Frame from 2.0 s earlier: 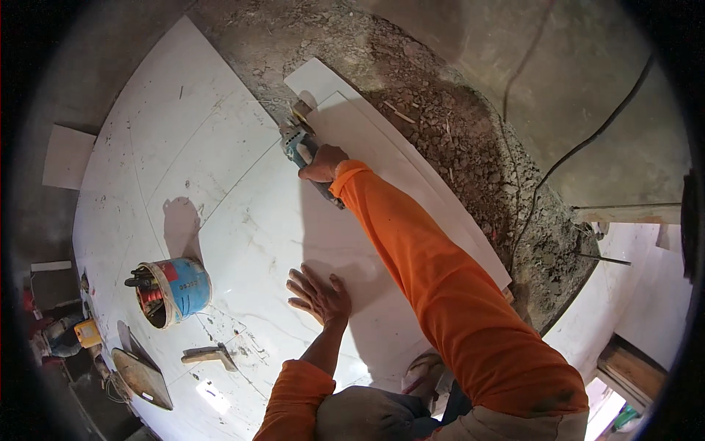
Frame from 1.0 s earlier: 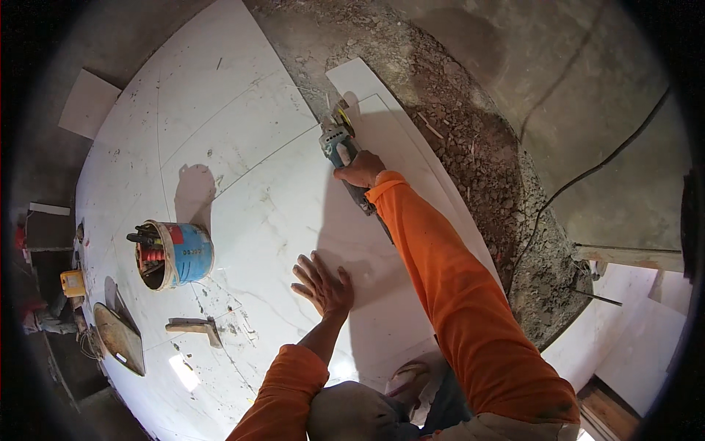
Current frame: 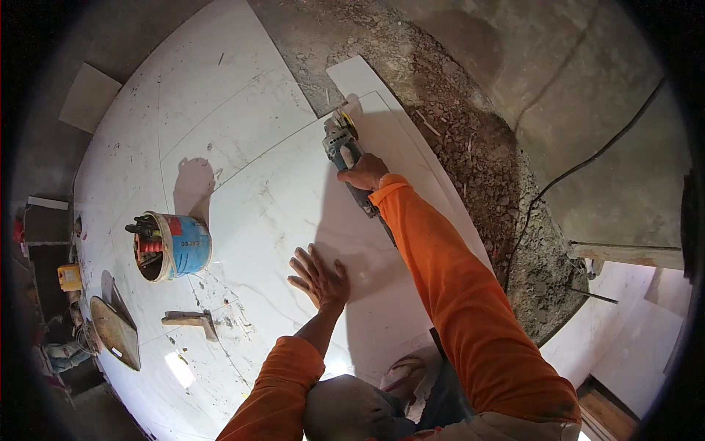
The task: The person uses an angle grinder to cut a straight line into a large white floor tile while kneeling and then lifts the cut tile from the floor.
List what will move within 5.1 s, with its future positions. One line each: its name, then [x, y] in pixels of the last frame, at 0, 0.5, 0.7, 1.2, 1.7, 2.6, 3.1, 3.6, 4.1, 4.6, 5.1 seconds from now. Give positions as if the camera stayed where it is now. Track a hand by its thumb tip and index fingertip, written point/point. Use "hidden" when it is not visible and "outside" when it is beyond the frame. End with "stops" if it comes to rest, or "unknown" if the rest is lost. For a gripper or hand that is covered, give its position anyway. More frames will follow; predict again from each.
angle grinder: [347, 154] [351, 158] [353, 160] [355, 164] [356, 169] [360, 179] [365, 182] [368, 190] [370, 195] [374, 200] [378, 205]
right hand: [339, 179]/[360, 169] [344, 183]/[363, 176] [347, 185]/[367, 177] [349, 189]/[369, 182] [351, 195]/[372, 186] [356, 209]/[376, 195] [360, 210]/[379, 202] [364, 216]/[385, 206] [367, 223]/[386, 212] [369, 228]/[390, 215] [375, 231]/[397, 220]

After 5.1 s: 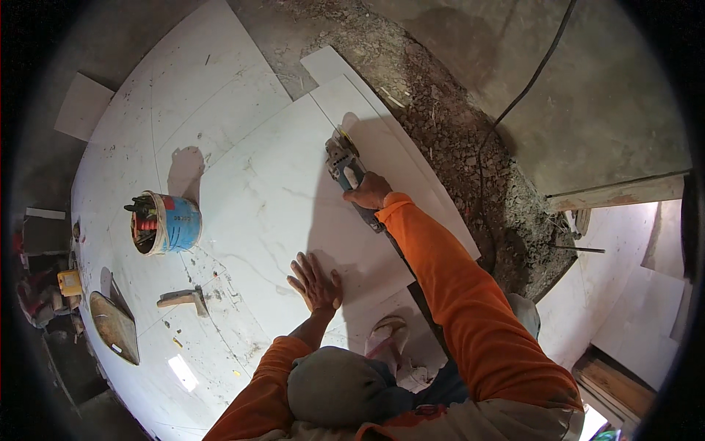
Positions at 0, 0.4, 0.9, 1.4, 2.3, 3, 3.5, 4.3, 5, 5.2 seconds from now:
angle grinder: [348, 172] [351, 174] [351, 183] [354, 185] [361, 192] [364, 197] [367, 202] [371, 208] [375, 215] [376, 217]
right hand: [346, 194]/[368, 186] [349, 197]/[369, 191] [350, 213]/[369, 205] [351, 212]/[370, 206] [358, 220]/[379, 207] [362, 229]/[381, 213] [364, 231]/[384, 218] [367, 237]/[387, 225] [373, 244]/[390, 234] [374, 245]/[392, 235]

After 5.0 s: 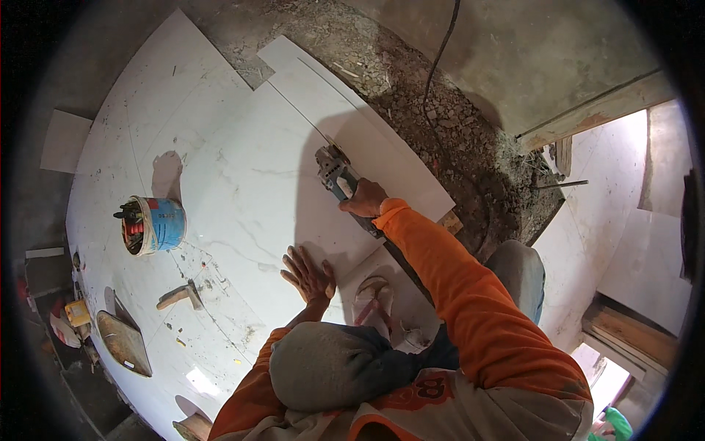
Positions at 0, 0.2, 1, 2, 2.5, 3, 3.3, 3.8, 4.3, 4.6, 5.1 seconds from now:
angle grinder: [342, 180] [343, 182] [346, 187] [354, 194] [356, 199] [361, 201] [363, 203] [364, 207] [368, 210] [370, 213] [373, 216]
right hand: [343, 207]/[361, 196] [344, 209]/[363, 198] [350, 215]/[365, 207] [354, 223]/[375, 205] [357, 229]/[378, 211] [362, 231]/[382, 211] [366, 232]/[384, 214] [368, 238]/[386, 217] [373, 242]/[391, 221] [374, 245]/[393, 222] [377, 248]/[395, 225]

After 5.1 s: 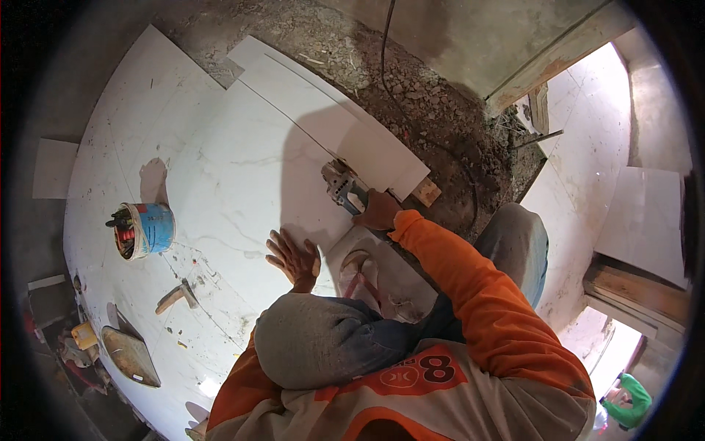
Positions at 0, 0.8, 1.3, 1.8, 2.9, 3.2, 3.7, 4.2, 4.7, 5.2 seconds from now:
angle grinder: [349, 192] [357, 198] [359, 199] [362, 203] [372, 207] [373, 210] stops
right hand: [356, 223]/[373, 199] [362, 229]/[379, 205] [365, 230]/[381, 205] [369, 234]/[384, 209] [378, 237]/[392, 211] [378, 240]/[391, 215] [382, 240]/[395, 213] [373, 241]/[388, 216] [378, 243]/[391, 219] [378, 245]/[391, 219]

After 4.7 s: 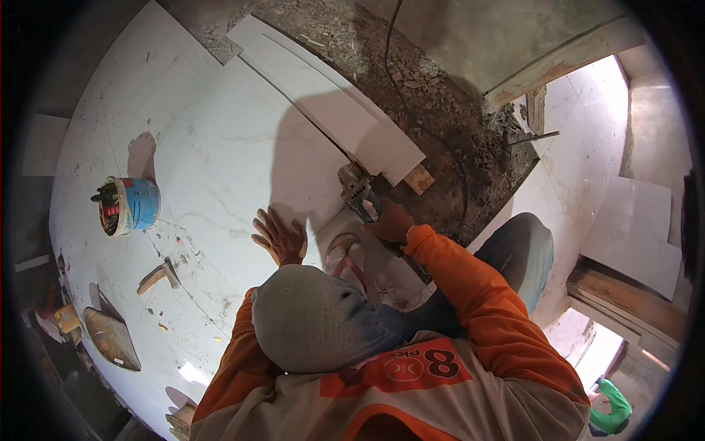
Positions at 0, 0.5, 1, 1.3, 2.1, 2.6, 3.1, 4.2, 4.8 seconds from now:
angle grinder: [361, 196] [363, 198] [361, 200] [357, 182] [419, 186] [451, 169] [456, 133] [454, 141] [454, 141]
large white floor tile: [245, 164] [245, 164] [245, 164] [245, 164] [245, 164] [245, 164] [245, 164] [239, 171] [222, 184]
left hand: [294, 222]/[268, 210] [293, 222]/[266, 208] [292, 223]/[266, 210] [293, 221]/[267, 209] [414, 228]/[396, 190] [375, 239]/[371, 220] [297, 260]/[292, 249] [257, 295]/[261, 293] [193, 261]/[201, 256]
right hand: [367, 228]/[380, 205] [366, 230]/[381, 204] [367, 231]/[379, 207] [364, 220]/[376, 197] [403, 218]/[407, 198] [432, 183]/[456, 178] [441, 148]/[466, 142] [364, 176]/[365, 187] [364, 160]/[360, 167]

